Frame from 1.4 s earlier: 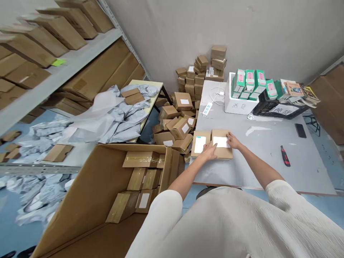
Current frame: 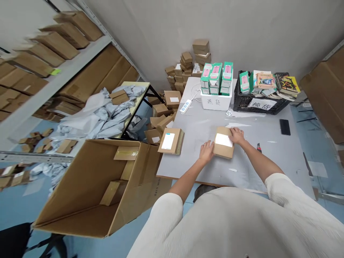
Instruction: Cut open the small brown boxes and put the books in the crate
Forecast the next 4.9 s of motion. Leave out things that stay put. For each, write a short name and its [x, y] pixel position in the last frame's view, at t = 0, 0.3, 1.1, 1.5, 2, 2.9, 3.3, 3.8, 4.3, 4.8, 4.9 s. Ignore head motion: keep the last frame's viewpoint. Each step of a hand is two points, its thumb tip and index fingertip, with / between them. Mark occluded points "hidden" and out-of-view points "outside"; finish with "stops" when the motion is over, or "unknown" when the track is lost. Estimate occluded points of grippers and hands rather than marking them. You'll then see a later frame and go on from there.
left hand: [214, 154]/[215, 142] [208, 143]/[205, 134] [210, 137]/[208, 129] [207, 139]/[206, 134] [210, 134]/[208, 131] unknown
right hand: [229, 137]/[229, 130] [233, 140]/[235, 136] [233, 136]/[237, 128] [238, 139]/[237, 138] [237, 137]/[237, 133] [236, 143]/[238, 139] [236, 144]/[237, 141] [235, 137]/[240, 133] [239, 140]/[242, 136] stops

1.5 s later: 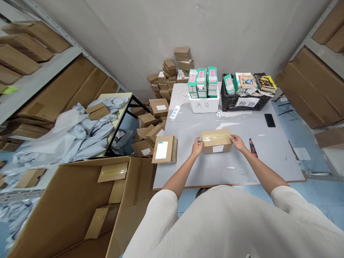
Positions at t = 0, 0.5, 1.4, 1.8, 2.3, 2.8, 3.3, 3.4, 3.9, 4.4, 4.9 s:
taped small brown box with white label: [217, 141] [217, 142] [216, 142] [216, 144] [218, 142] [219, 137] [220, 138] [219, 138] [207, 137] [205, 136] [222, 134]
right hand: [231, 137]/[230, 136] [230, 135]/[229, 131] [230, 140]/[231, 136] [230, 142]/[231, 139] [228, 135]/[232, 131] [232, 137]/[234, 134] [233, 139]/[233, 137] [232, 139]/[233, 135] [217, 139]/[216, 130] [212, 140]/[212, 134] [230, 137]/[230, 131]

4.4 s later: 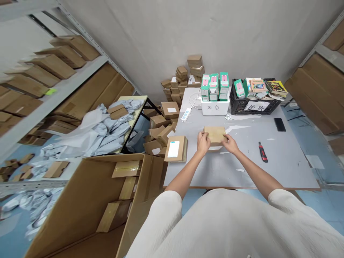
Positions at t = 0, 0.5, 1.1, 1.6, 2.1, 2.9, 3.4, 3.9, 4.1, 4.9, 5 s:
taped small brown box with white label: [215, 137] [232, 135] [218, 135] [214, 137] [225, 142] stops
red and black utility knife: [263, 152] [263, 152] [263, 152] [263, 152] [263, 152] [261, 147] [260, 148] [261, 142] [253, 137] [221, 140] [221, 140]
left hand: [208, 138]/[210, 134] [227, 142]/[229, 137] [221, 137]/[224, 136] [203, 142]/[206, 138] [214, 146]/[214, 143] [213, 146]/[212, 144] [212, 146]/[211, 144] [214, 147]/[213, 144] [214, 147]/[214, 144] [216, 149]/[219, 145] [216, 149]/[219, 144]
right hand: [222, 141]/[222, 135] [240, 139]/[240, 133] [230, 139]/[228, 133] [226, 143]/[226, 140] [238, 146]/[237, 143] [259, 153]/[257, 150] [259, 155]/[260, 150] [260, 148]/[260, 144] [255, 141]/[253, 137] [224, 141]/[223, 141] [224, 141]/[223, 141]

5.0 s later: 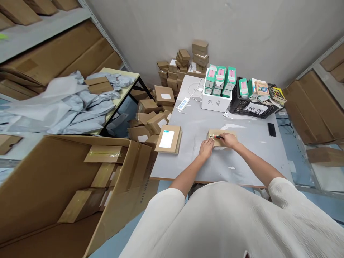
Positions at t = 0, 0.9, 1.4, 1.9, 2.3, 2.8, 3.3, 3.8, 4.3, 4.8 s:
red and black utility knife: [219, 137] [219, 135] [221, 135] [220, 135] [223, 136] [234, 137] [243, 138] [249, 140] [245, 138] [241, 138]
left hand: [212, 146]/[216, 141] [211, 146]/[216, 141] [211, 146]/[215, 141] [210, 146]/[215, 142] [210, 146]/[215, 141] [209, 148]/[215, 139] [208, 148]/[215, 139] [224, 147]/[226, 138] [224, 148]/[226, 140] [224, 149]/[227, 141]
right hand: [221, 139]/[220, 138] [222, 137]/[220, 138] [223, 136]/[221, 137] [223, 136]/[221, 137] [227, 137]/[225, 138] [238, 138]/[235, 139] [247, 138]/[244, 139] [250, 141]/[248, 142] [245, 139]/[242, 139] [242, 140]/[240, 140]

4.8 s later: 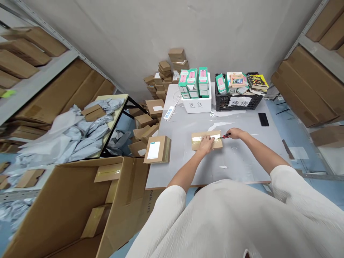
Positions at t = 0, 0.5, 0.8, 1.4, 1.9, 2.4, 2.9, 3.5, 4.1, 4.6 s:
red and black utility knife: [226, 136] [226, 135] [229, 139] [229, 138] [228, 141] [228, 140] [233, 134] [213, 133] [211, 142] [210, 129]
left hand: [212, 150]/[214, 141] [212, 150]/[214, 141] [212, 150]/[214, 141] [212, 140]/[213, 135] [211, 139]/[214, 133] [211, 139]/[214, 131] [212, 139]/[213, 131] [206, 147]/[205, 146] [200, 142]/[202, 140] [211, 151]/[208, 138]
right hand: [229, 137]/[228, 137] [228, 137]/[227, 138] [231, 143]/[231, 143] [230, 139]/[229, 140] [229, 143]/[226, 139] [229, 142]/[226, 138] [234, 137]/[233, 133] [215, 136]/[215, 135] [211, 145]/[212, 143] [210, 132]/[212, 131]

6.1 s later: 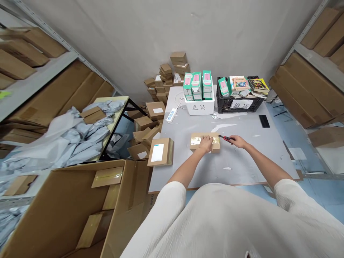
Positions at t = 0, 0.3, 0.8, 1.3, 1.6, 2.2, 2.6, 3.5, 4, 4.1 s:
left hand: [211, 150]/[213, 142] [212, 151]/[212, 142] [211, 151]/[214, 142] [211, 151]/[213, 142] [211, 150]/[214, 141] [210, 140]/[211, 136] stops

